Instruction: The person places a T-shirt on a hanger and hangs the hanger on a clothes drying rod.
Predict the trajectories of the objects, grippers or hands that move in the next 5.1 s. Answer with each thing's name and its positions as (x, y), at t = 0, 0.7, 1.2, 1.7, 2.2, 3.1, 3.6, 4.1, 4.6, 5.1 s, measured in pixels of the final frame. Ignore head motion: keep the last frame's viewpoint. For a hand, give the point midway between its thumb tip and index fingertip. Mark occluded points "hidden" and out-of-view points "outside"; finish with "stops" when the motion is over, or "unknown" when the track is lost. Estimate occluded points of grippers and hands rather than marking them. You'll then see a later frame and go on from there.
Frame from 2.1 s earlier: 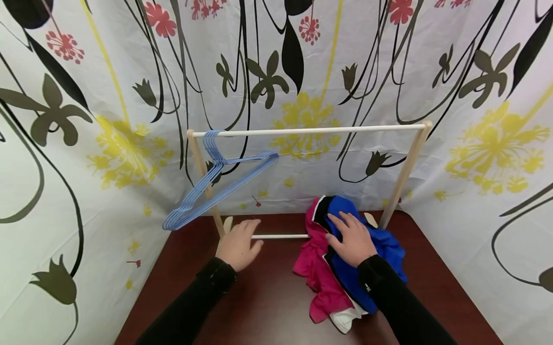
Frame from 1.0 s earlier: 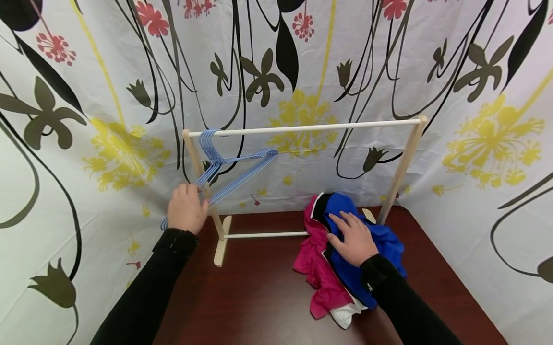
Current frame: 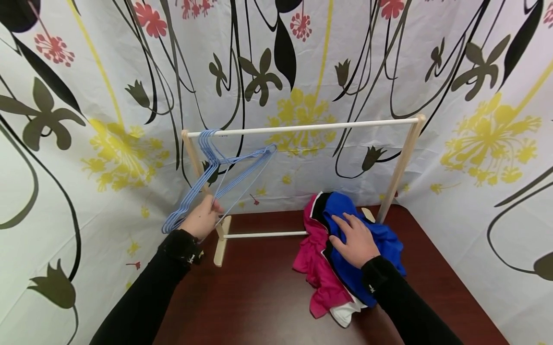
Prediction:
light blue wire hanger: (232, 171) (229, 169) (237, 183) (266, 206) (273, 209) (282, 215) (282, 213) (287, 216) (291, 215) (297, 211)
left hand: (219, 209) (226, 208) (234, 222) (255, 245) (261, 249) (266, 253) (267, 253) (271, 254) (275, 253) (282, 248)
right hand: (336, 228) (341, 229) (342, 231) (341, 220) (331, 208) (343, 203) (348, 192) (345, 189) (344, 190) (332, 194)

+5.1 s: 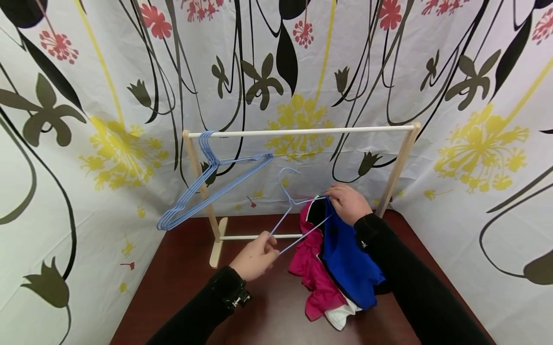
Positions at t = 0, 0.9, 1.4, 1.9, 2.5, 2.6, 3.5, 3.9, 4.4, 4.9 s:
light blue wire hanger: (296, 213) (308, 210) (320, 208) (328, 208) (335, 210) (336, 209) (339, 205) (325, 212) (325, 211) (329, 204)
blue T-shirt: (351, 255) (348, 254) (349, 253) (352, 255) (351, 257) (349, 257) (341, 253) (334, 256) stops
left hand: (280, 250) (300, 248) (295, 239) (318, 258) (319, 272) (315, 268) (297, 248) (307, 237) (309, 242) (309, 243)
right hand: (330, 197) (307, 205) (321, 195) (329, 191) (338, 191) (341, 190) (343, 192) (327, 200) (326, 200) (349, 191)

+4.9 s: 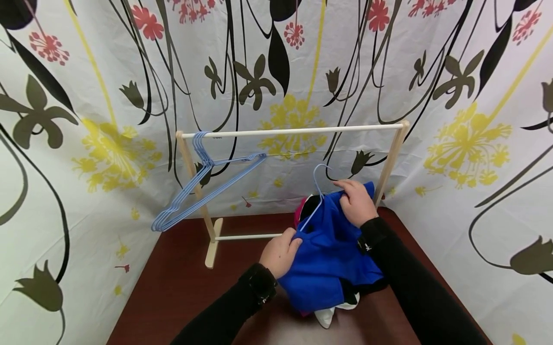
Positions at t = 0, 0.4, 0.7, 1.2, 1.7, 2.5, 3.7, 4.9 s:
light blue wire hanger: (322, 202) (322, 202) (321, 205) (324, 208) (322, 206) (334, 203) (374, 164) (383, 162)
blue T-shirt: (330, 249) (333, 250) (336, 250) (336, 252) (336, 252) (335, 254) (370, 237) (370, 235)
left hand: (302, 241) (301, 241) (300, 243) (303, 244) (301, 246) (318, 242) (370, 212) (372, 223)
right hand: (341, 189) (353, 188) (369, 185) (369, 192) (379, 192) (339, 191) (382, 154) (386, 169)

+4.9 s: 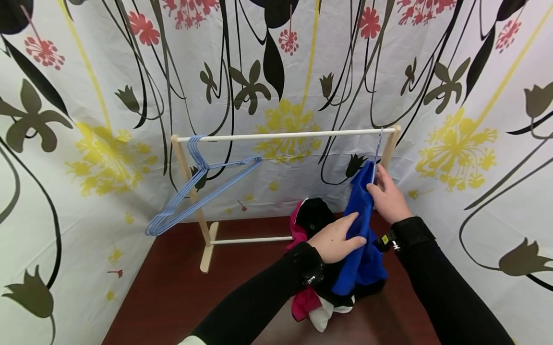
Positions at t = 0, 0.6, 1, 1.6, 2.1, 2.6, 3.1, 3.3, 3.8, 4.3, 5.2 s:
light blue wire hanger: hidden hidden hidden hidden hidden hidden hidden (212, 177) (214, 179) (215, 175) (235, 192)
blue T-shirt: (362, 235) (354, 214) stops
left hand: (365, 224) (331, 234) (304, 234) (250, 231) (209, 206) (184, 193) (185, 195) (191, 203) (205, 208) (210, 204) (231, 226)
right hand: (379, 171) (332, 179) (312, 196) (311, 217) (317, 218) (320, 218) (321, 220) (320, 220) (318, 224) (320, 225) (323, 227)

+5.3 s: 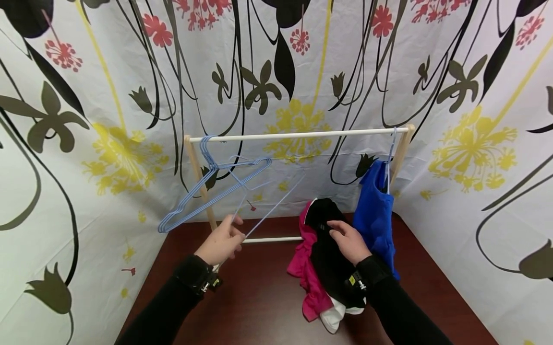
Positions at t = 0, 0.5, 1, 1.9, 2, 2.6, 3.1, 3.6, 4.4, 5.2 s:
light blue wire hanger: (251, 199) (265, 215) (269, 218) (269, 220) (270, 221) (277, 221) (282, 220) (285, 216) (298, 208) (306, 208)
left hand: (245, 231) (257, 244) (261, 248) (261, 250) (261, 250) (267, 251) (272, 249) (276, 246) (292, 239) (299, 239)
right hand: (334, 227) (328, 222) (328, 201) (327, 207) (328, 208) (335, 194) (331, 196) (326, 194) (305, 198) (305, 203)

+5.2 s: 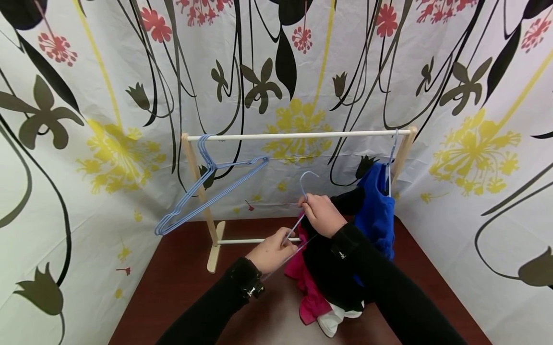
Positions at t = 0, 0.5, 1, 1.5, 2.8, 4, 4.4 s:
light blue wire hanger: (306, 210) (318, 208) (318, 209) (323, 209) (332, 205) (325, 207) (323, 208)
left hand: (298, 241) (294, 253) (315, 261) (309, 266) (285, 249) (303, 245) (300, 246)
right hand: (305, 205) (317, 197) (319, 198) (324, 198) (335, 194) (331, 200) (349, 199)

